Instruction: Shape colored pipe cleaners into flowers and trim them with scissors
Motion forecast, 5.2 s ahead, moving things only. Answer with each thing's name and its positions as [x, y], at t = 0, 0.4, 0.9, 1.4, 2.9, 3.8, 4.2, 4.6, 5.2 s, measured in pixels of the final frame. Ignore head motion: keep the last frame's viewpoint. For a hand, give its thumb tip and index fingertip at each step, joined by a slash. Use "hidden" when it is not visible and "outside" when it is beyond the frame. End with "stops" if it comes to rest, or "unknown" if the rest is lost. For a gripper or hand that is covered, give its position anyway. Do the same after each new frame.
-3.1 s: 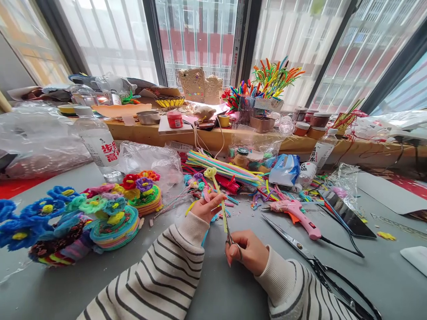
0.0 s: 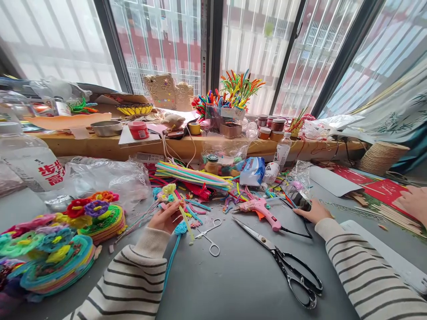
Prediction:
black smartphone: [295, 197] [298, 198] [302, 207] [304, 207] [302, 209] [302, 209] [301, 209] [301, 209] [298, 204]

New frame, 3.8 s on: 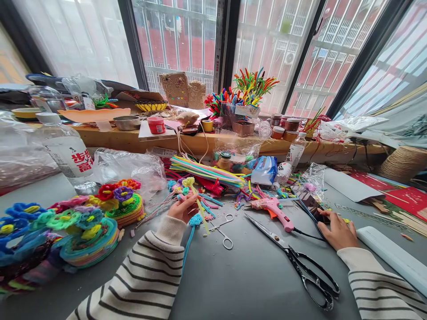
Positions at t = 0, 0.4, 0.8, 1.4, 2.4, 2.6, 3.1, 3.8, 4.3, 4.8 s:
right hand: [320, 220]/[320, 214] [320, 221]/[321, 215] [319, 220]/[321, 215] [305, 209]/[325, 204] [305, 212]/[326, 200] [309, 215]/[324, 203] [309, 214]/[322, 203] stops

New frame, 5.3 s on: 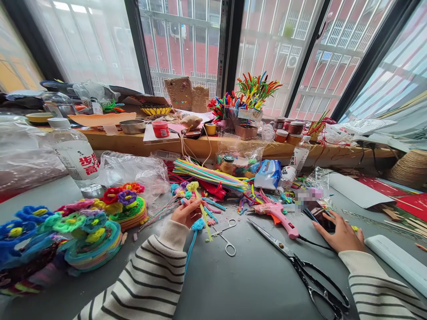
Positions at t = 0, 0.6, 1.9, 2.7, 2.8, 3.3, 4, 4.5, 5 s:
small silver scissors: [225, 236] [225, 236] [225, 236] [225, 236] [225, 236] [225, 236] [223, 237] [225, 244] [230, 227]
right hand: [314, 221]/[326, 211] [315, 221]/[326, 211] [316, 221]/[331, 210] [314, 217]/[333, 202] [314, 218]/[333, 203] [316, 216]/[332, 204] [231, 246]/[230, 229] [235, 251]/[235, 242] [235, 237]/[235, 236]

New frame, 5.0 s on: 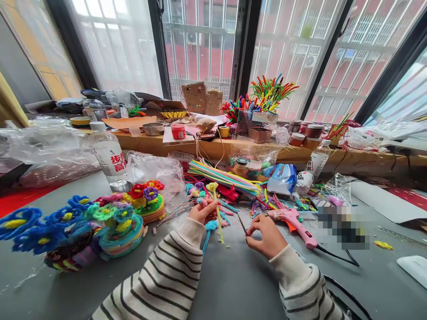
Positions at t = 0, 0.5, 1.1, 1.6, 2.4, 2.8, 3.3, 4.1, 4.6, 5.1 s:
pale yellow pipe cleaner flower: [216, 202] [221, 204] [219, 205] [222, 208] [224, 209] [218, 203] [217, 205] [216, 204] [206, 201] [212, 203]
small silver scissors: [244, 228] [234, 223] [236, 231] [223, 256] [222, 256] [224, 250] [222, 253] [223, 244] [228, 247] [252, 246]
left hand: [219, 201]/[220, 204] [227, 208]/[224, 206] [222, 205]/[222, 205] [226, 208]/[225, 209] [227, 210]/[225, 212] [222, 204]/[220, 205] [220, 202]/[219, 206] [217, 200]/[217, 203] [207, 194]/[206, 197] [210, 197]/[212, 197]
right hand: [249, 240]/[248, 239] [229, 233]/[225, 236] [235, 241]/[217, 255] [223, 273]/[210, 291] [221, 269]/[214, 288] [219, 257]/[218, 286] [224, 265]/[220, 290] [223, 254]/[222, 280] [223, 262]/[228, 267] [262, 255]/[255, 247]

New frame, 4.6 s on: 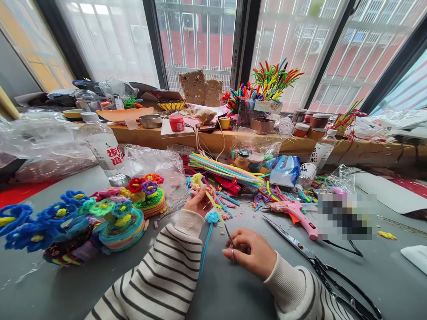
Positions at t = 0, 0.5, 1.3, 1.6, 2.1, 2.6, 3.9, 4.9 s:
pale yellow pipe cleaner flower: [207, 195] [213, 197] [214, 197] [215, 198] [215, 198] [215, 197] [213, 195] [217, 198]
small silver scissors: [231, 241] [254, 239] [249, 245] [249, 245] [249, 245] [249, 245] [249, 245] [243, 218]
black smartphone: [347, 216] [347, 216] [341, 203] [339, 199] [309, 181] [284, 193] [340, 213] [342, 223]
left hand: [208, 188]/[207, 191] [211, 190]/[213, 191] [212, 191]/[213, 192] [214, 191]/[215, 193] [213, 191]/[215, 192] [213, 192]/[216, 192] [214, 192]/[216, 192] [219, 194]/[221, 193]
right hand: [225, 255]/[230, 260] [265, 247]/[258, 239] unknown

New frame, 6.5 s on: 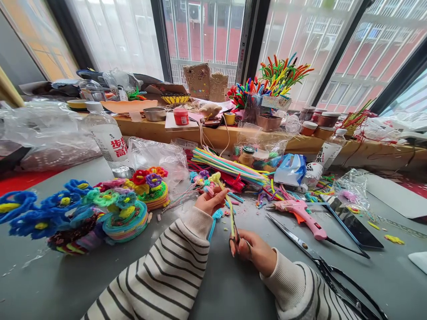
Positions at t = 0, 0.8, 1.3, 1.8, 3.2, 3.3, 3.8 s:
pale yellow pipe cleaner flower: [225, 193] [274, 217] [272, 224] [272, 212] [241, 181] [235, 182] [240, 182]
small silver scissors: [236, 233] [240, 222] [281, 204] [285, 211] [265, 202] [260, 205] [243, 224]
left hand: [230, 192]/[227, 191] [231, 192]/[230, 209] [237, 199]/[231, 201] [238, 201]/[236, 201] [241, 208]/[236, 213] [240, 208]/[233, 213] [244, 212]/[232, 214]
right hand: [241, 241]/[235, 255] [233, 235]/[243, 239] [275, 211]/[277, 223] [294, 224]/[288, 232] [256, 203]/[251, 204] [252, 207]/[246, 214] [248, 228]/[233, 239]

